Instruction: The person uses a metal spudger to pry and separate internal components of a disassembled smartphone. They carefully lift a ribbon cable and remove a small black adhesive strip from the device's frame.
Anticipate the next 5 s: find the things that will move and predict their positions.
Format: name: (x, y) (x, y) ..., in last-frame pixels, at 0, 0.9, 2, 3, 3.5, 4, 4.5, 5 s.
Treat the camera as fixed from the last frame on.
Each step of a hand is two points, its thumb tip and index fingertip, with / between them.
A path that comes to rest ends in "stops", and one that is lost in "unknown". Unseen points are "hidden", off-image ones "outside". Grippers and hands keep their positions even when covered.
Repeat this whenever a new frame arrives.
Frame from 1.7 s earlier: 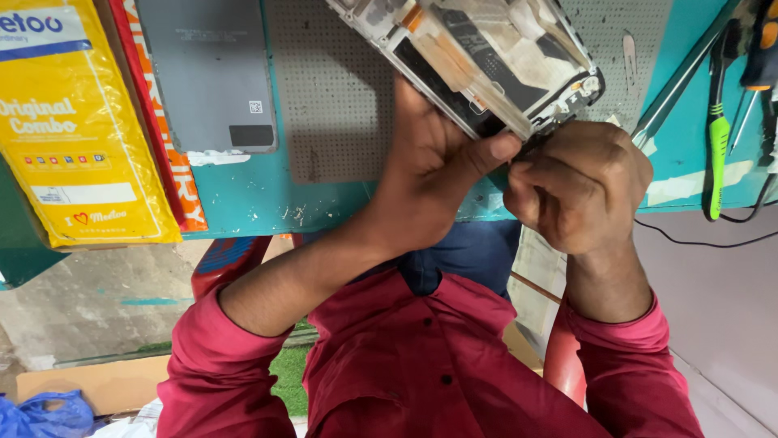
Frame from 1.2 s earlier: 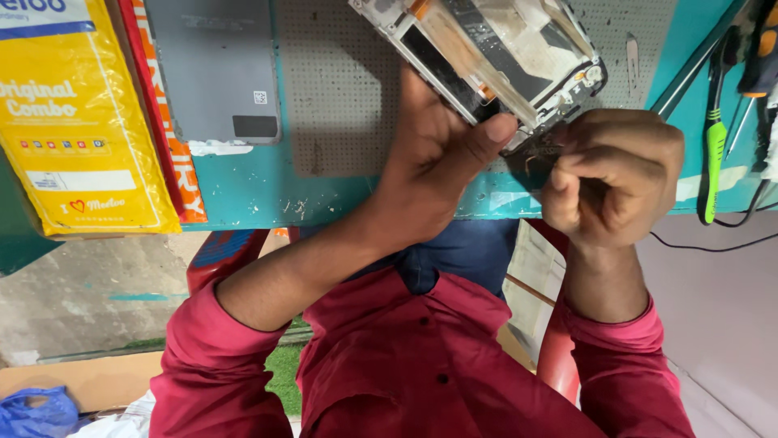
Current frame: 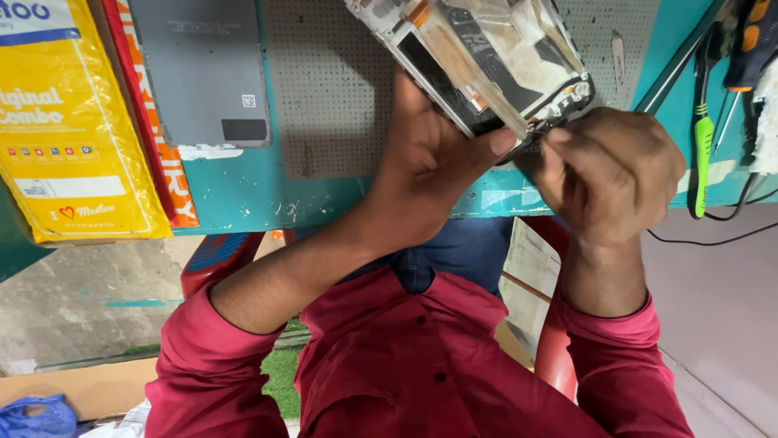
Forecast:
disassembled smartphone frame: (484, 51) (465, 42) (485, 63) stops
small gold adhesive strip: (535, 134) (629, 74) (511, 193) (517, 176) (515, 178) (518, 192) (522, 186) (516, 174)
left hand: (504, 144)/(458, 38) (506, 121)/(454, 37) (504, 214)/(508, 179) (492, 192)/(505, 166) (496, 190)/(503, 173) (490, 184)/(497, 172) (492, 179)/(495, 162) (498, 186)/(500, 167)
right hand: (542, 127)/(571, 131) (645, 77)/(678, 78) (510, 201)/(536, 195) (525, 181)/(550, 172) (541, 170)/(548, 167) (541, 162)/(534, 154) (501, 203)/(527, 157) (528, 169)/(541, 163)

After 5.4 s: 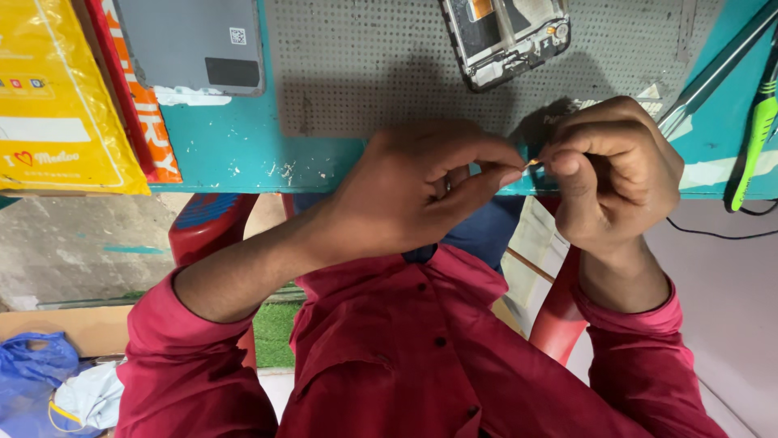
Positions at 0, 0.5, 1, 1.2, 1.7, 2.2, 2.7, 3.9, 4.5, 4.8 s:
small gold adhesive strip: (532, 162) (528, 173) hidden hidden hidden hidden hidden (529, 138) (583, 86) (584, 78)
left hand: (508, 182)/(516, 162) (516, 199)/(516, 177) (504, 196)/(513, 182) (502, 197)/(502, 184) (500, 195)/(499, 189) (508, 203)/(507, 188) (504, 199)/(514, 182) (498, 159)/(507, 147) (502, 166)/(507, 144) (498, 166)/(501, 148)
right hand: (555, 145)/(566, 142) (547, 160)/(558, 154) (523, 163)/(543, 163) (524, 163)/(536, 160) (516, 173)/(534, 162) (519, 178)/(543, 168) (521, 174)/(543, 168) (565, 118)/(565, 128) (611, 87)/(622, 89) (650, 80)/(652, 81)

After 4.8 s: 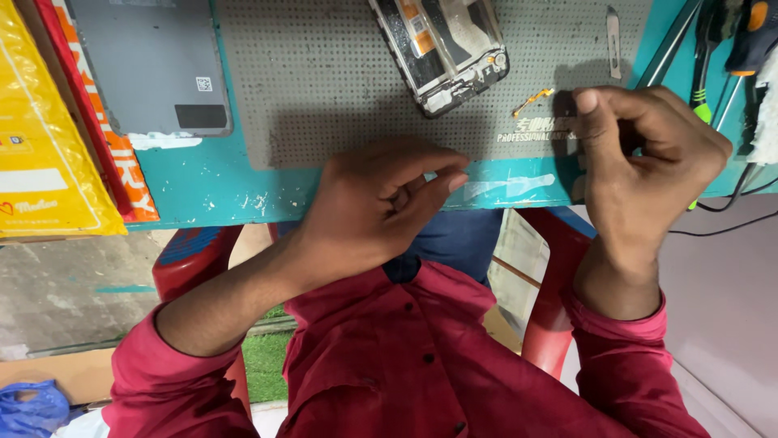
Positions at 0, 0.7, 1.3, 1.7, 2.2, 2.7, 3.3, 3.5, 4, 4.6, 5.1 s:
small gold adhesive strip: (532, 101) (532, 101) (532, 101) (532, 101) (532, 101) (548, 94) hidden hidden hidden hidden hidden
left hand: (456, 185)/(458, 168) (427, 135)/(478, 96) (449, 125)/(457, 88) (447, 122)/(466, 84) (452, 122)/(469, 93) (533, 123)/(530, 92) (528, 125)/(544, 104) (494, 132)/(520, 116) outside outside outside
right hand: (589, 97)/(591, 98) (604, 89)/(600, 82) (502, 138)/(547, 96) (520, 115)/(530, 115) (593, 102)/(603, 84) (563, 111)/(572, 94) (554, 107)/(564, 110) (545, 123)/(568, 112) (518, 140)/(539, 110) (534, 130)/(561, 93) (687, 129)/(700, 122)

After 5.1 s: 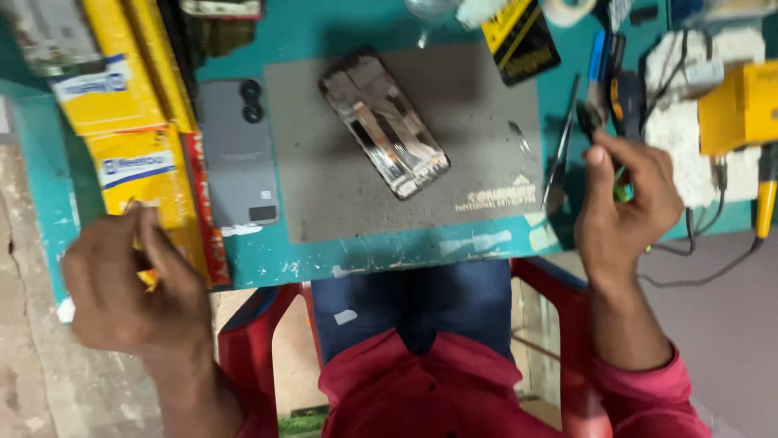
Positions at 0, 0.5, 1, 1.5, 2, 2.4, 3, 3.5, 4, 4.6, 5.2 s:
disassembled smartphone frame: (384, 123) (384, 123) (384, 123) (384, 123) (396, 148) (402, 155) stops
metal tweezers: (560, 146) (560, 146) (604, 221) (598, 224) (507, 206) (511, 209) (500, 212) (484, 218) (480, 235) (488, 237) (477, 228)
left hand: (146, 225)/(143, 206) (385, 213)/(402, 177) (419, 216)/(424, 197) (411, 215)/(420, 201) (405, 217)/(413, 196) (405, 218)/(414, 190) (422, 222)/(417, 191) (406, 221)/(411, 193) (416, 224)/(416, 204) (414, 224)/(418, 203) (406, 225)/(417, 200)
right hand: (593, 150)/(596, 144) (596, 196)/(564, 165) (626, 199)/(601, 178) (631, 231)/(620, 231) (528, 230)/(532, 198) (506, 207)/(523, 189) (512, 216)/(517, 193) (489, 210)/(495, 201) (486, 222)/(484, 220) (490, 228)/(493, 227) (487, 213)/(488, 212)

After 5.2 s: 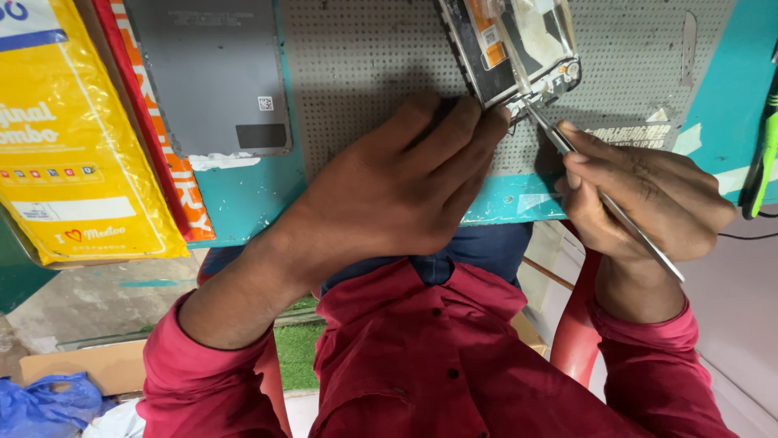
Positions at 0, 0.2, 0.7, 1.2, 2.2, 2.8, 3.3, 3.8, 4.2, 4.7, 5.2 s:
metal tweezers: (603, 195) (598, 200) (600, 195) (605, 195) (594, 200) (589, 204) (593, 201) (591, 202) (591, 203) (579, 207) (581, 207)
right hand: (573, 151)/(579, 151) (569, 157)/(573, 160) (569, 149)/(576, 147) (578, 156)/(583, 152) (569, 159)/(570, 156) (568, 165)/(570, 159) (575, 163)/(574, 157) (571, 162)/(571, 158) (576, 162)/(573, 155) (563, 167)/(564, 164) (562, 170)/(560, 164)

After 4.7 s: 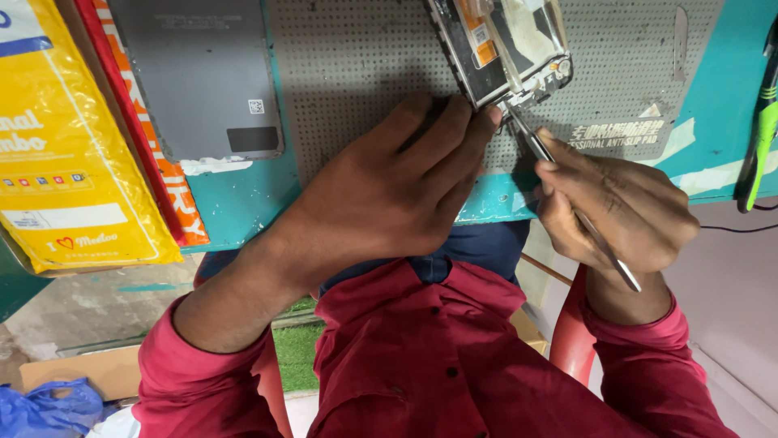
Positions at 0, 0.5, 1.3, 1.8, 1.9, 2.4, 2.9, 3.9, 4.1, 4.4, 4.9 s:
disassembled smartphone frame: (498, 34) (498, 34) (498, 34) (498, 34) (498, 34) (498, 34) (498, 34) (498, 34) (498, 34) (498, 34) (451, 81)
metal tweezers: (571, 201) (574, 201) (575, 199) (572, 199) (579, 197) (573, 198) (596, 185) (706, 125) (697, 121) (652, 116) (574, 205)
left hand: (444, 163)/(467, 129) (439, 163)/(464, 126) (435, 165)/(461, 126) (437, 167)/(461, 126) (435, 169)/(461, 126) (437, 167)/(461, 126) (439, 163)/(463, 125) (456, 166)/(478, 123) (452, 165)/(482, 131) (445, 177)/(481, 147) (463, 195)/(428, 99)
right hand: (555, 161)/(556, 159) (554, 164)/(552, 158) (555, 161)/(556, 154) (554, 162)/(554, 155) (557, 159)/(559, 153) (553, 160)/(553, 151) (561, 147)/(568, 142) (744, 132)/(681, 82) (726, 138)/(692, 65) (625, 122)/(650, 42) (541, 206)/(548, 144)

